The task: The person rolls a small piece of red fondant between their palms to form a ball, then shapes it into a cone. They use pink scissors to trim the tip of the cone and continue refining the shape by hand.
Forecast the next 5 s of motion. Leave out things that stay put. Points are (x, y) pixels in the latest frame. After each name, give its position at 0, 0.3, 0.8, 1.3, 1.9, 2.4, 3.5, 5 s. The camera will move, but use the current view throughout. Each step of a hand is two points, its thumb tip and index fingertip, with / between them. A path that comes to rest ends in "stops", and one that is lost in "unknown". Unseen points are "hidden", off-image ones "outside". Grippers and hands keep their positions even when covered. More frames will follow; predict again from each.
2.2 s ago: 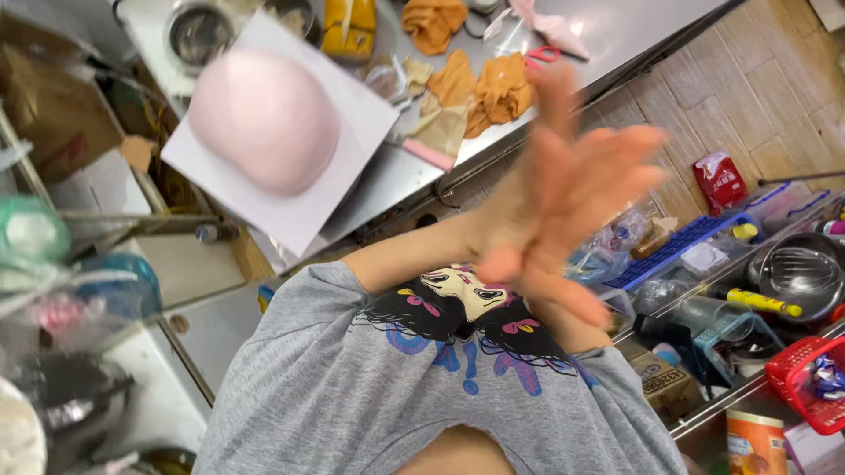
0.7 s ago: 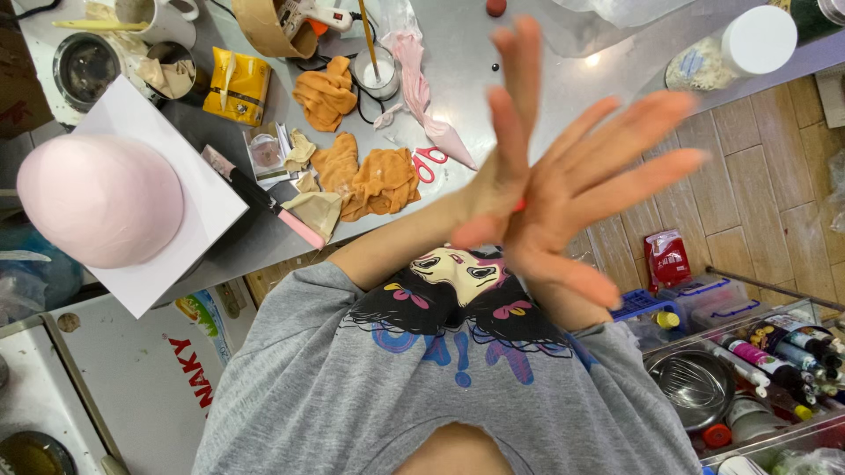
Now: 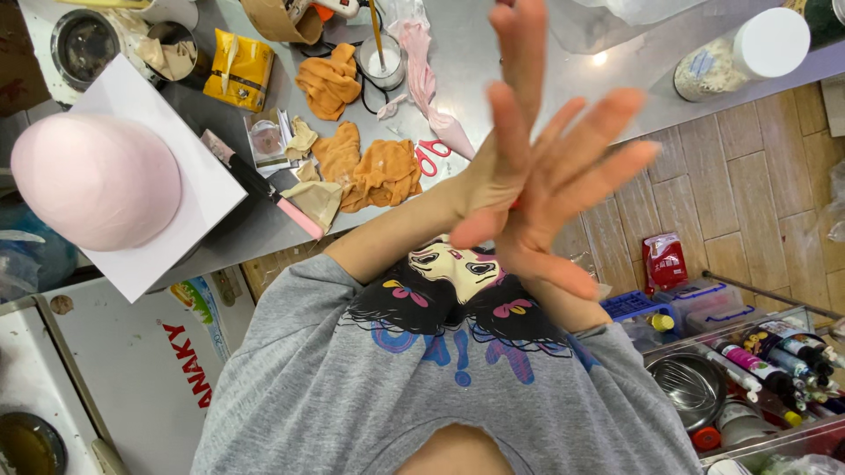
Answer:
small red fondant piece: (516, 203) hidden hidden hidden hidden (567, 182) hidden (566, 171)
left hand: (616, 305)/(690, 120) (606, 237)/(626, 104) (558, 272)/(581, 117) (600, 263)/(621, 122) (608, 245)/(627, 119) (557, 188)/(514, 80) (630, 261)/(700, 133) (556, 187)/(565, 158)
right hand: (611, 253)/(683, 132) (543, 260)/(648, 135) (643, 277)/(692, 138) (619, 270)/(672, 141) (662, 223)/(644, 88) (674, 138)/(609, 51) (598, 130)/(535, 69) (668, 114)/(576, 43)

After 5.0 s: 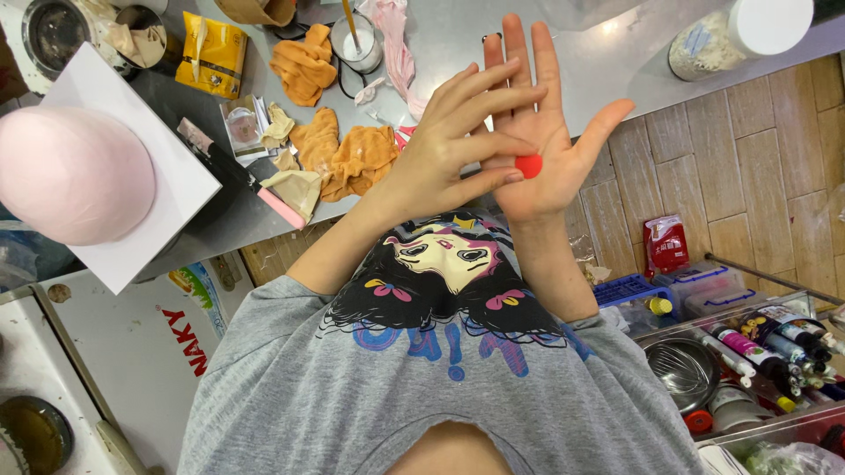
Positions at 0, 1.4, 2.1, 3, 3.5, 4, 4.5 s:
small red fondant piece: (528, 165) (526, 162) hidden (523, 186) (534, 86) (519, 91) (519, 92)
left hand: (515, 183)/(524, 153) (524, 158)/(518, 128) (558, 223)/(624, 118) (509, 208)/(531, 185) (535, 86)/(536, 79) (521, 83)/(523, 74) (511, 133)/(525, 75)
right hand: (637, 104)/(540, 26) (612, 99)/(556, 37) (549, 124)/(498, 60) (636, 141)/(513, 57) (589, 150)/(565, 125) (577, 219)/(565, 205) (575, 215)/(562, 201)

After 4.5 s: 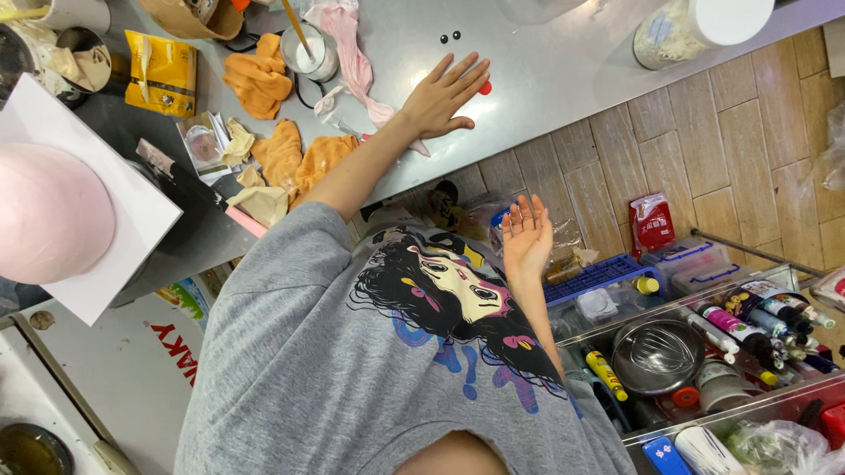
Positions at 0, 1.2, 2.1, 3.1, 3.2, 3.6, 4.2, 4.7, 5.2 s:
left hand: (477, 132)/(487, 72) (403, 168)/(397, 132) (480, 164)/(490, 105) (508, 331)/(556, 329) (523, 324)/(572, 320) (551, 332)/(596, 323) (564, 321)/(605, 312) (572, 291)/(579, 279) (348, 225)/(332, 232)
right hand: (547, 212)/(534, 198) (485, 124)/(482, 82) (496, 233)/(518, 216) outside outside outside outside (634, 317)/(642, 314) (470, 127)/(470, 109)

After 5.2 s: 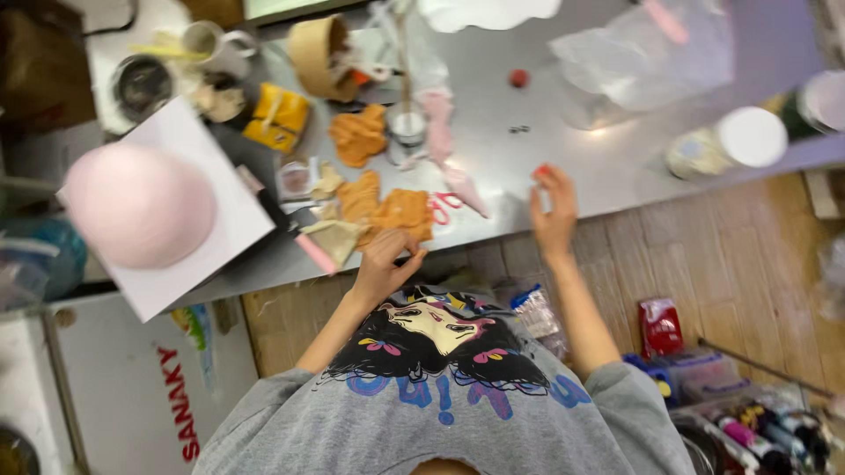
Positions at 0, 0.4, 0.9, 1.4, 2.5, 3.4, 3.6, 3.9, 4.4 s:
pink-handled scissors: (441, 207) (441, 207) (441, 207) (441, 207) hidden (464, 241) (457, 257) (414, 247) (424, 240)
left hand: (422, 249)/(408, 251) (369, 243)/(354, 245) (372, 236)/(376, 236) (322, 288)/(330, 290) (438, 226)/(431, 208) (415, 227)/(402, 217) (403, 248)/(392, 254) (380, 241)/(388, 236) (392, 223)/(385, 223)
right hand: (532, 188)/(535, 174) (515, 105)/(518, 87) (364, 140)/(335, 133) (347, 170)/(338, 168) (441, 229)/(438, 207) (479, 249)/(474, 225) (459, 266)/(456, 254) (418, 228)/(410, 256) (432, 219)/(426, 257)

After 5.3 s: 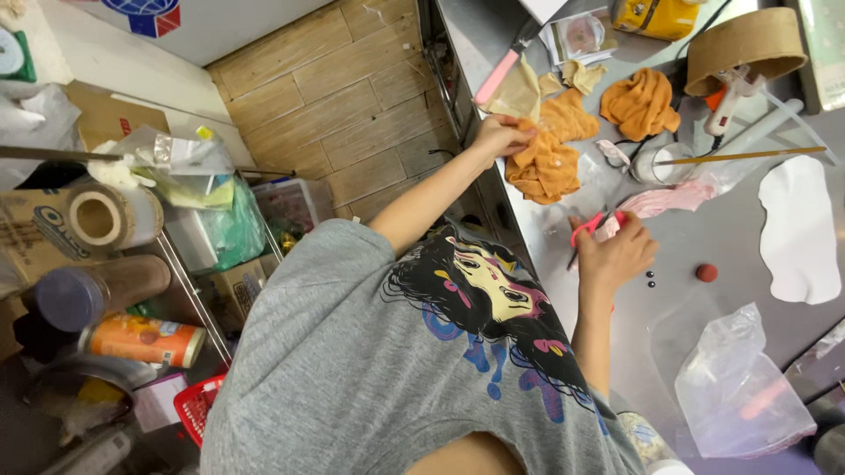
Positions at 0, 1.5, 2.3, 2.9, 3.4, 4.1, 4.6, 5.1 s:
pink-handled scissors: (598, 226) (571, 168) (218, 207) (104, 264) (140, 277) (159, 297) (227, 173) (79, 148)
left hand: (534, 131)/(516, 121) (538, 129)/(540, 114) (95, 260)/(103, 231) (47, 287)/(47, 235) (92, 394)/outside (66, 405)/(55, 399) outside/(8, 274) outside
right hand: (566, 217)/(619, 207) (546, 186)/(572, 152) (252, 208)/(232, 192) (101, 221)/(190, 242) (152, 245)/(217, 249) (187, 254)/(228, 276) (244, 180)/(249, 174) (129, 151)/(117, 146)

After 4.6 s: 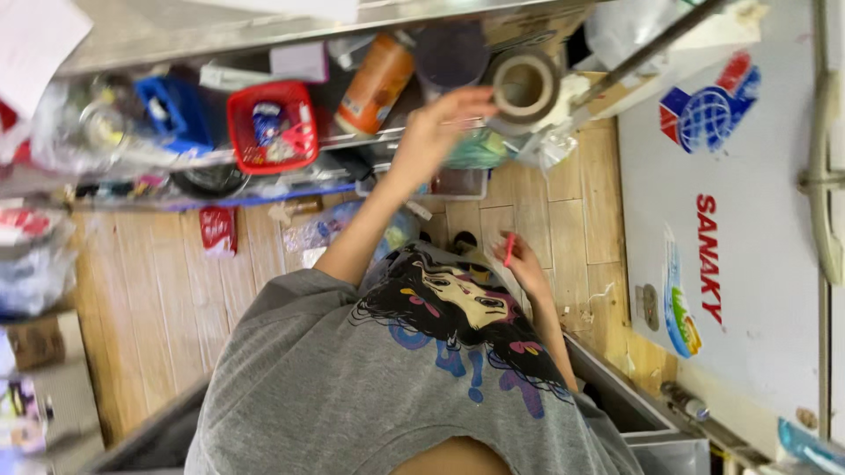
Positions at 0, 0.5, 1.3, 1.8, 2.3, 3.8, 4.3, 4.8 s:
pink-handled scissors: (510, 247) (579, 214) (480, 63) (484, 48) (522, 55) hidden hidden hidden
small clear plastic sheet: hidden hidden outside outside outside (396, 241) outside outside
left hand: (467, 122)/(490, 110) (475, 13)/outside outside outside outside (389, 248)/(332, 270) outside outside
right hand: (497, 249)/(501, 234) (561, 226)/(570, 197) (477, 99)/(455, 53) (473, 88)/(456, 43) (515, 112)/(491, 52) (551, 84)/(536, 48) outside outside

